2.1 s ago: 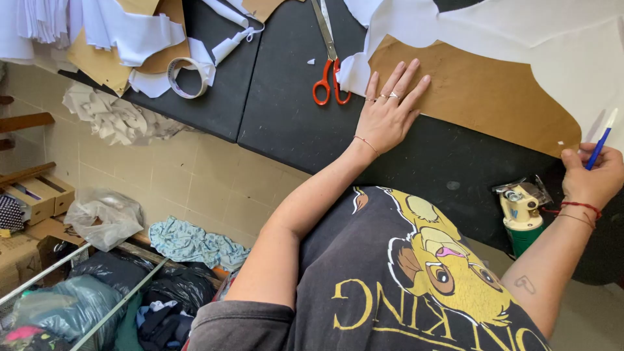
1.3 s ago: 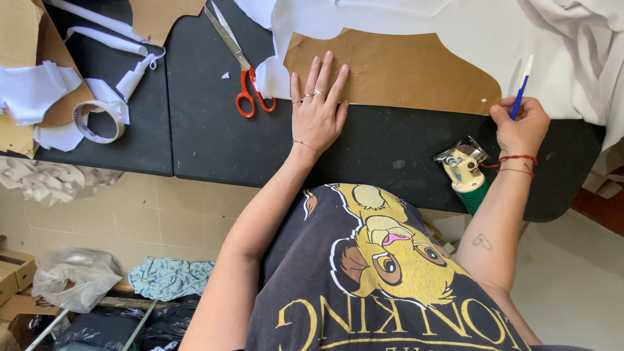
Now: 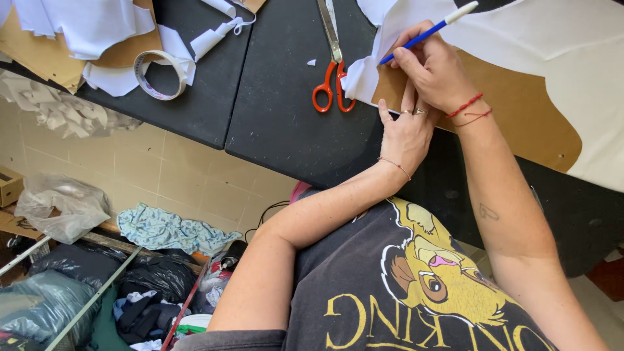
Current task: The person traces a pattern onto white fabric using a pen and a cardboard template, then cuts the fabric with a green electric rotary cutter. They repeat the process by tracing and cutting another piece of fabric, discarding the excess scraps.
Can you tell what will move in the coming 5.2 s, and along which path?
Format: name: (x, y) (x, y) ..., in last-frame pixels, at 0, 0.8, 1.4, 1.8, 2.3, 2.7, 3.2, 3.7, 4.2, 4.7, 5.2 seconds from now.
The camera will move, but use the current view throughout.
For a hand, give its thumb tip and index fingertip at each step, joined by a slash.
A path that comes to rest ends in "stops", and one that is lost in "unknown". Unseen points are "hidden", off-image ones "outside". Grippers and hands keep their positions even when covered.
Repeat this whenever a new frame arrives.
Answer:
blue pen with white cap: (429, 32) (490, 57) (539, 78) (591, 112) (604, 178) (577, 207) (583, 225) stops
large brown cardboard template: (483, 105) (483, 105) (483, 105) (483, 105) (483, 105) (483, 105) (546, 57) outside hidden hidden hidden
green electric rotary cutter: (526, 235) (526, 235) (526, 235) (526, 235) (526, 235) (526, 235) (526, 235) (545, 255) (560, 251) (575, 232) (594, 220)
left hand: (426, 118)/(441, 92) (430, 112)/(445, 86) (428, 113)/(450, 88) (490, 120)/(505, 107) (543, 138)/(560, 132) (544, 156)/(567, 151) (580, 84)/outside unknown
right hand: (398, 51)/(399, 45) (464, 50)/(466, 52) (524, 66)/(524, 67) (587, 97)/(591, 96) (609, 164)/(615, 162) (593, 200)/(599, 199) (555, 250)/(576, 249) (529, 264)/(543, 249) (530, 256)/(549, 241) (562, 225)/(565, 225) (584, 215)/(581, 210)

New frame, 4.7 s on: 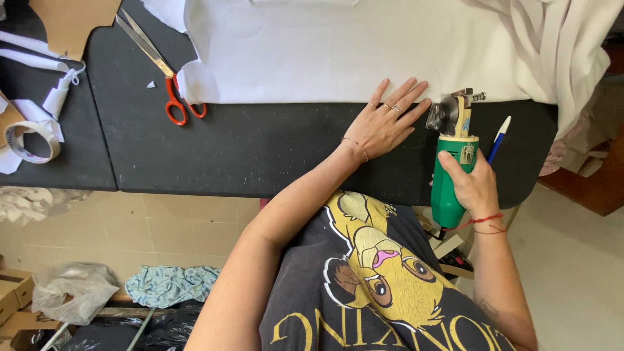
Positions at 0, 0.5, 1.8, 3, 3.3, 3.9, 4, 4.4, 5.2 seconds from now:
green electric rotary cutter: (453, 158) (467, 139) (438, 62) (408, 11) (375, 11) (304, 13) (298, 10) (378, 50) (209, 163)
left hand: (415, 125)/(432, 100) (413, 128)/(428, 98) (408, 123)/(419, 107) (266, 81)/(274, 75) (266, 81)/(274, 75) (264, 79)/(274, 73) (262, 78)/(273, 71) (268, 90)/(253, 55) (144, 118)/(143, 99)
right hand: (437, 155)/(454, 155) (456, 138)/(463, 135) (424, 76)/(438, 55) (402, 37)/(411, 3) (367, 37)/(380, 10) (297, 37)/(313, 10) (291, 36)/(307, 7) (379, 79)/(386, 33) (194, 172)/(236, 163)

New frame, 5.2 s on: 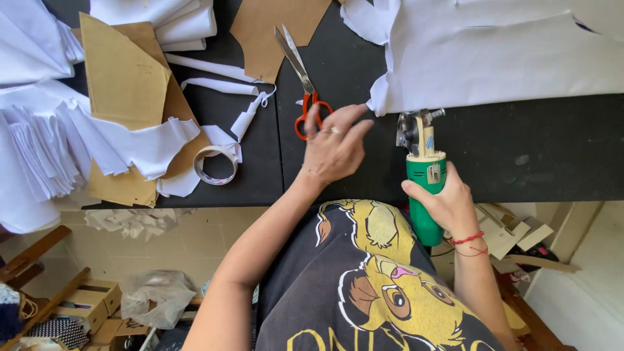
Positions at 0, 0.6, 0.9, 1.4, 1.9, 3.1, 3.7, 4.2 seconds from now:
green electric rotary cutter: (425, 175) (433, 149) (441, 128) (413, 146) (414, 112) outside (601, 20) (539, 3)
white fabric garment piece: hidden hidden hidden hidden hidden (505, 58) (481, 84) (481, 89)
white fabric scrap strip: (380, 90) (387, 85) (386, 83) (382, 82) (383, 76) (361, 66) stops
left hand: (356, 136)/(369, 118) (379, 120)/(391, 110) (387, 111)/(386, 111) (378, 102)/(371, 103) (375, 101)/(367, 103) (535, 134)/(549, 85) (513, 139)/(517, 131) (463, 110)/(464, 109)
right hand: (402, 186)/(430, 172) (405, 152)/(436, 142) (416, 139)/(435, 115) (387, 143)/(417, 139) (389, 98)/(416, 104) outside (617, 55)/(605, 15) (569, 35)/outside

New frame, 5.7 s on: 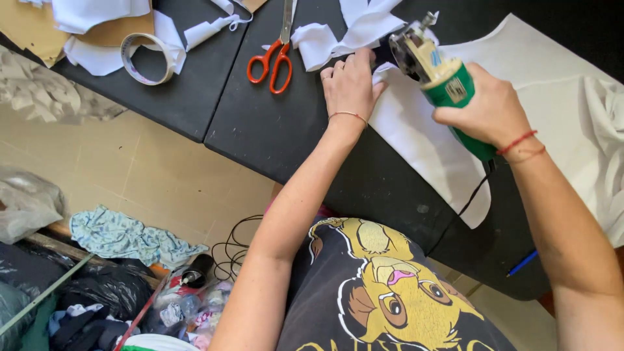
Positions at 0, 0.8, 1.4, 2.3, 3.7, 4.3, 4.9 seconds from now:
blue pen with white cap: (524, 262) (524, 262) (533, 247) (517, 255) (450, 173) (460, 173) (437, 204)
brown cardboard template with white tape stripe: (249, 4) (249, 4) outside outside (347, 128) stops
green electric rotary cutter: (447, 88) (497, 220) stops
white fabric garment piece: (429, 141) (360, 134) (374, 134) stops
left hand: (383, 84)/(368, 63) (410, 184)/(419, 149) (371, 174)/(383, 173) outside (264, 107)/(263, 91) (267, 105)/(264, 88) (268, 104)/(266, 90)
right hand: (438, 113)/(450, 80) (472, 225)/(521, 229) (526, 248)/(523, 254) (532, 227)/(511, 213) (416, 168)/(423, 164) (428, 170)/(435, 164) (412, 185)/(428, 192)

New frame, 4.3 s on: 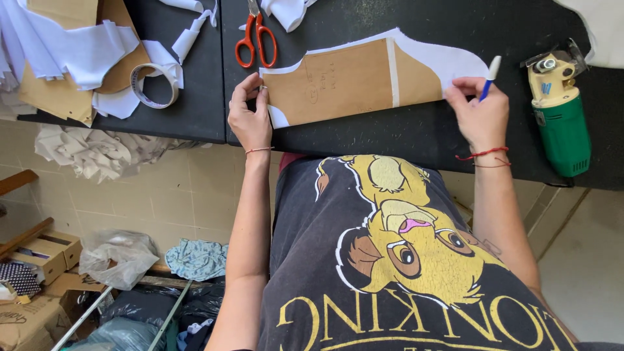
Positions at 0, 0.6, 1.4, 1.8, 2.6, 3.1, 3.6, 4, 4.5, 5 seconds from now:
blue pen with white cap: (489, 79) (475, 119) (467, 82) (473, 82) (503, 88) (435, 65) (470, 122) (430, 89) (298, 77) (279, 110)
left hand: (266, 91)/(257, 76) (267, 90)/(260, 77) (260, 95)/(257, 80) (263, 94)/(260, 80) (370, 92)/(383, 89) (394, 99)/(400, 70) (401, 94)/(410, 69) (382, 111)/(385, 106) (336, 136)/(335, 116) (338, 137)/(338, 118)
right hand: (452, 91)/(457, 82) (436, 111)/(455, 110) (435, 95)/(444, 89) (439, 95)/(446, 89) (488, 73)/(468, 78) (417, 56)/(411, 51) (456, 107)/(452, 106) (434, 85)/(425, 82) (292, 97)/(296, 91) (279, 127)/(274, 121)

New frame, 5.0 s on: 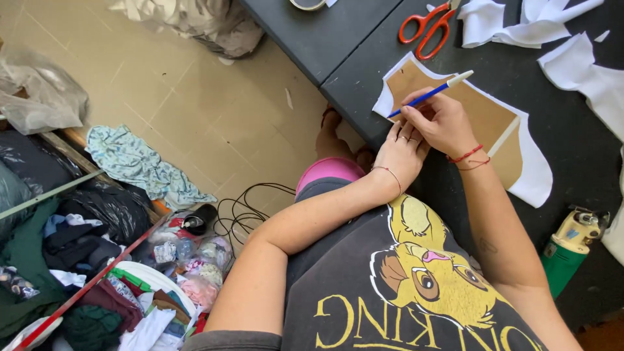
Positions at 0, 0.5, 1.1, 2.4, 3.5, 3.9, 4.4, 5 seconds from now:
blue pen with white cap: (430, 95) (413, 49) (468, 46) (523, 97) (534, 238) stops
brown cardboard template with white tape stripe: (456, 117) (456, 117) (456, 117) (456, 117) (535, 169) (515, 222) (464, 309) outside
left hand: (421, 153)/(431, 136) (424, 150)/(435, 130) (425, 148)/(437, 130) (417, 149)/(435, 132) (513, 169)/(539, 174) (535, 251)/(536, 252) (477, 337)/(474, 340) outside
right hand: (405, 107)/(405, 99) (400, 71)/(400, 65) (430, 53)/(432, 51) (499, 86)/(495, 81) (584, 270)/(557, 253) (529, 274)/(537, 262) (420, 345)/(434, 337) (298, 344)/(294, 349)

